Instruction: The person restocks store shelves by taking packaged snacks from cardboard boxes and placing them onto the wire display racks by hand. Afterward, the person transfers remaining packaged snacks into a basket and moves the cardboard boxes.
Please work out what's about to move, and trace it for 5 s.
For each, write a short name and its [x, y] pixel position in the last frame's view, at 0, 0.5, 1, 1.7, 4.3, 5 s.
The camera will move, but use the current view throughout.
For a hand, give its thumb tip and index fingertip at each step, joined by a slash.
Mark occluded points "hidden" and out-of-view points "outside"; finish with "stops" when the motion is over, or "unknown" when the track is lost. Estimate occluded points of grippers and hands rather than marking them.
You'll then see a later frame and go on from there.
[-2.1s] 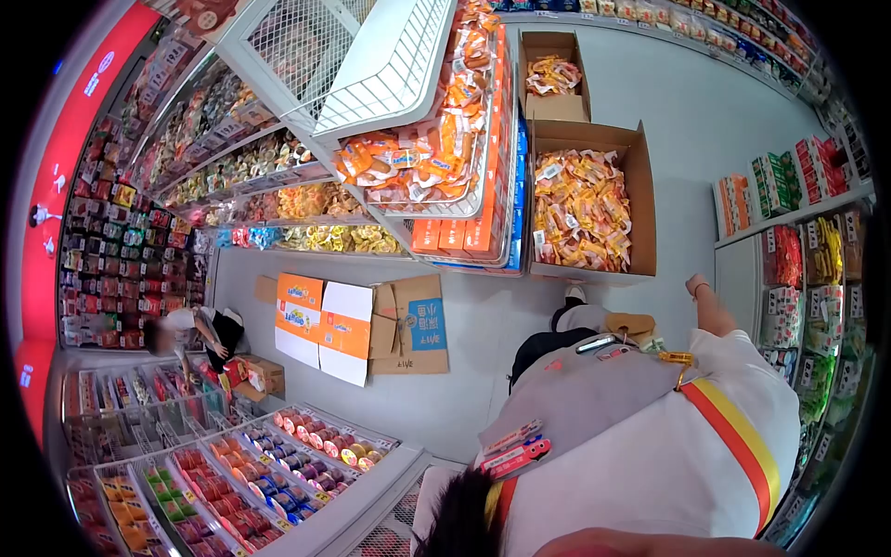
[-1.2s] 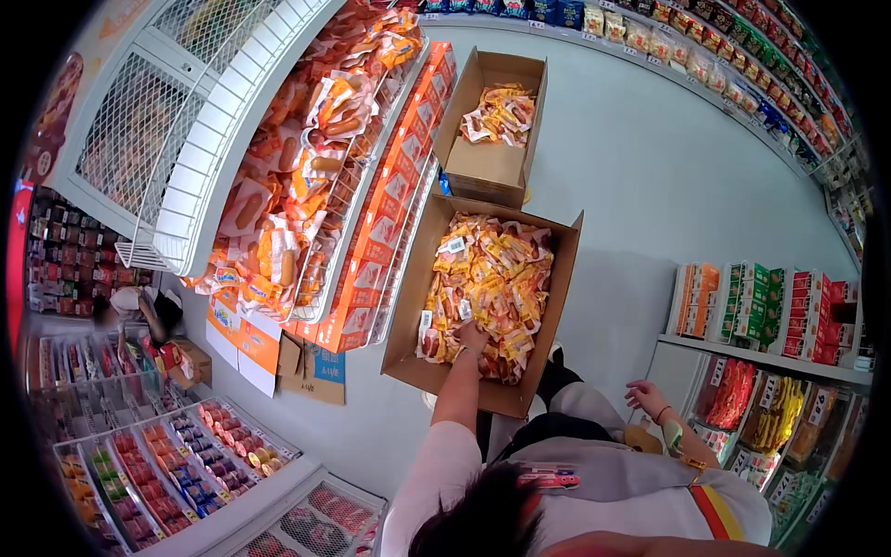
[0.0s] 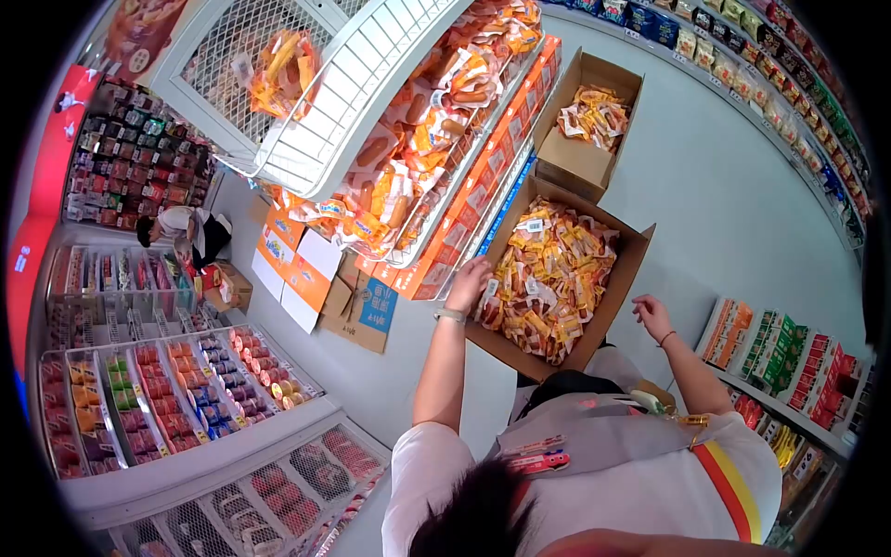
orange mesh bag of sausage snacks: hidden [514, 304] [517, 307] [541, 321] hidden [288, 108]
yellow mesh bag of sausage snacks: hidden [563, 234] [541, 231] [559, 255] hidden outside
left hand: [485, 264]/[487, 258] [524, 294]/[493, 278] [532, 289]/[514, 278] [557, 324]/[543, 331] [639, 294]/[625, 286] [627, 285]/[616, 284]
right hand: [639, 306]/[633, 305] [571, 239]/[565, 217] [549, 246]/[531, 243] [567, 244]/[564, 241] outside outside

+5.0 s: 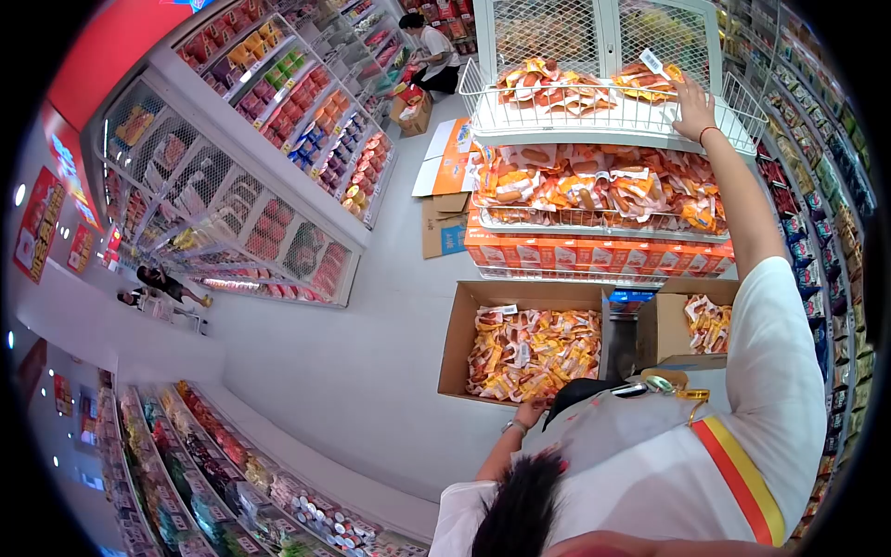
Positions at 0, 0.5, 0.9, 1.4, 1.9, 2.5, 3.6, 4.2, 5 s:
orange mesh bag of sausage snacks: hidden hidden hidden hidden [494, 330] [497, 348] [572, 65] [528, 80] [510, 85]
bunch of yellow-orange sausage packs: hidden hidden hidden hidden hidden hidden [662, 63] [649, 79] [649, 79]
left hand: [545, 405]/[544, 397] [412, 413]/[287, 34] unknown
right hand: [682, 122]/[674, 81] [744, 31]/outside unknown

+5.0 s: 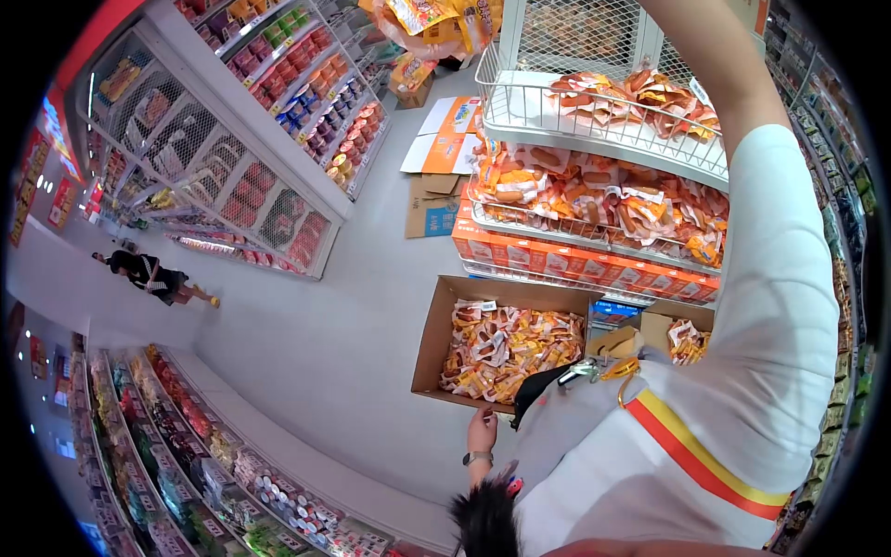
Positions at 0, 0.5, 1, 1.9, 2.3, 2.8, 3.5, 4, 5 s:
orange and white bag of sausage snacks: hidden hidden [480, 351] [493, 342] [494, 340] [477, 340] [544, 11] [640, 75] hidden
orange mesh bag of sausage snacks: hidden hidden [525, 326] [555, 334] [549, 333] [551, 337] [707, 59] [705, 106] [665, 103]

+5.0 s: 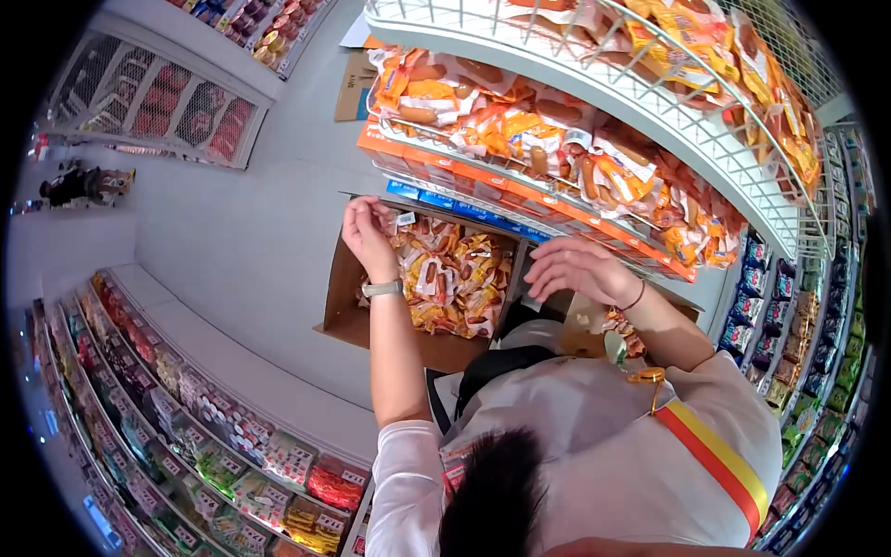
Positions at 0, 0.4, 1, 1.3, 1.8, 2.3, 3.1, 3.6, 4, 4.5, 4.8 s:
yellow mesh bag of sausage snacks: hidden [382, 283] [399, 295] [389, 299] [310, 297] hidden outside outside outside outside outside
orange and white bag of sausage snacks: hidden [428, 276] [430, 292] [430, 292] [479, 279] hidden [720, 53] [785, 112] [784, 115] [745, 72] [752, 73]
left hand: [361, 204]/[374, 201] [387, 291]/[366, 276] [398, 289]/[390, 277] [388, 289]/[379, 290] [275, 299]/[268, 307] unknown
right hand: [568, 254]/[537, 255] [429, 272]/[439, 242] [448, 299]/[424, 277] [434, 292]/[428, 276] [526, 328]/[527, 276] unknown

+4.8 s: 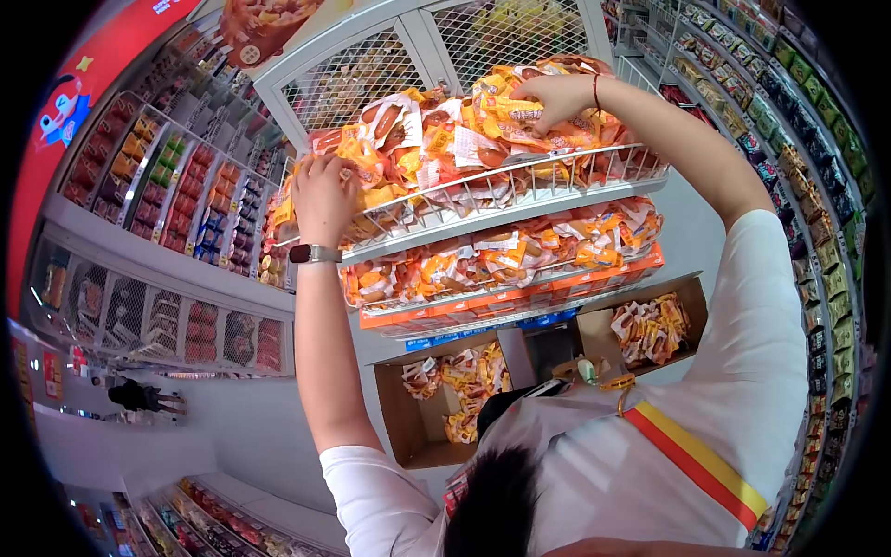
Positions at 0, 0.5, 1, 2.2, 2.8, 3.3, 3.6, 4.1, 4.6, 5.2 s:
orange and white bag of sausage snacks: [508, 109] [534, 39] [534, 134] hidden hidden [529, 121] [529, 121] hidden hidden hidden
orange mesh bag of sausage snacks: hidden hidden hidden [464, 419] [459, 421] [349, 420] [219, 207] [407, 133] [297, 127] [350, 139]
yellow mesh bag of sausage snacks: hidden hidden hidden [509, 382] [503, 389] [469, 275] outside [488, 72] [438, 98] [408, 107]
yellow mesh bag of sausage snacks: hidden hidden hidden hidden hidden hidden hidden [607, 96] [607, 96] [552, 11]
left hand: [348, 173]/[342, 162] [381, 163]/[375, 149] [473, 166]/[460, 149] [474, 421]/[459, 400] [464, 425]/[454, 413] [325, 450]/[301, 439] [140, 287]/[129, 263] [395, 100]/[354, 63] [249, 107]/[246, 116] [359, 150]/[336, 114]
right hand: [542, 132]/[514, 100] [553, 22]/outside [517, 151]/[494, 128] [513, 399]/[496, 387] [483, 383]/[474, 375] [390, 286]/[359, 244] unknown

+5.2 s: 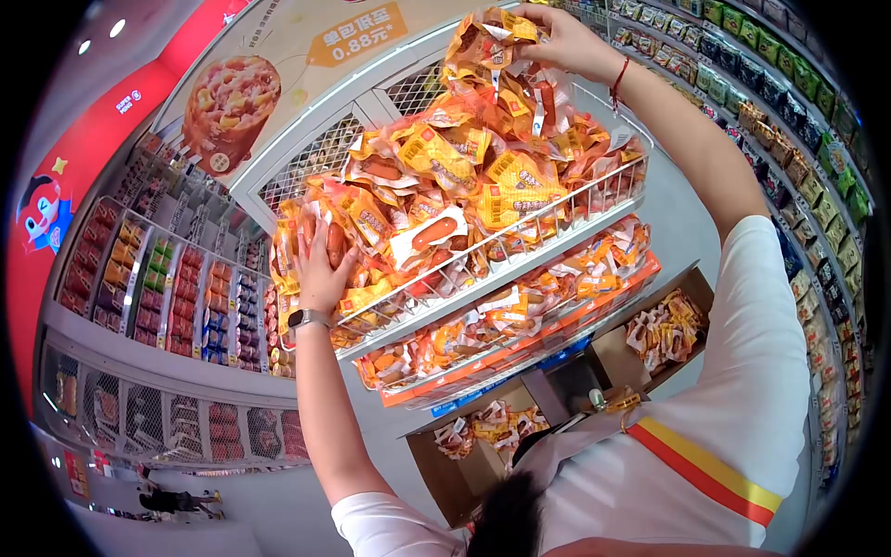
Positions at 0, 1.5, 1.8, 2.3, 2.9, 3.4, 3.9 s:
orange mesh bag of sausage snacks: [334, 230] [311, 240] stops
yellow mesh bag of sausage snacks: [498, 63] [445, 135] [445, 135] [445, 135] [449, 142] [538, 28] [560, 83]
left hand: [347, 246]/[316, 213] [488, 470]/[487, 463] [492, 494]/[491, 489] [501, 501]/[500, 496] [503, 473]/[502, 466] [504, 467]/[504, 461] [494, 394]/[492, 385]
right hand: [516, 52]/[500, 26] [342, 238]/[310, 222] [303, 309]/[281, 317] [344, 235]/[320, 258] [459, 186]/[427, 203] outside [559, 74]/[550, 37]

